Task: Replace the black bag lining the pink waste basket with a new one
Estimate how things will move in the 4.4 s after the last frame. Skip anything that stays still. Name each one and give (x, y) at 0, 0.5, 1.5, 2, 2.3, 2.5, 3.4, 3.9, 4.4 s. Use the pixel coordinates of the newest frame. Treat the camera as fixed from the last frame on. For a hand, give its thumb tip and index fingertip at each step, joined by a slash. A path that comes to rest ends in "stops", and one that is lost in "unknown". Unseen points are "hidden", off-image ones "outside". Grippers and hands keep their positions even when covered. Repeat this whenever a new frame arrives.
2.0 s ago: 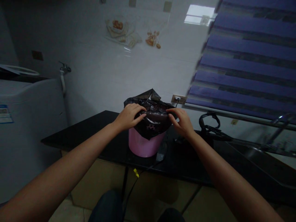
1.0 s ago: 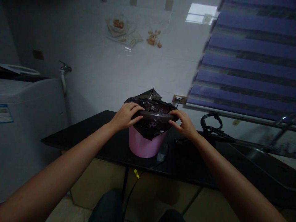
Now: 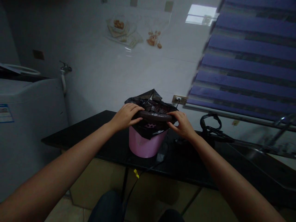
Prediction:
left hand: (142, 117)/(143, 110) (141, 120)/(143, 103) (131, 101)/(131, 100) (131, 102)/(130, 99) (131, 101)/(129, 99) (126, 98)/(126, 100) (128, 107)/(128, 105) (125, 102)/(127, 100) (143, 100)/(145, 101)
right hand: (167, 121)/(166, 114) (171, 120)/(170, 109) (175, 108)/(172, 110) (176, 109)/(173, 114) (177, 109)/(173, 115) (179, 107)/(175, 111) (172, 113)/(171, 114) (174, 108)/(172, 110) (167, 103)/(165, 104)

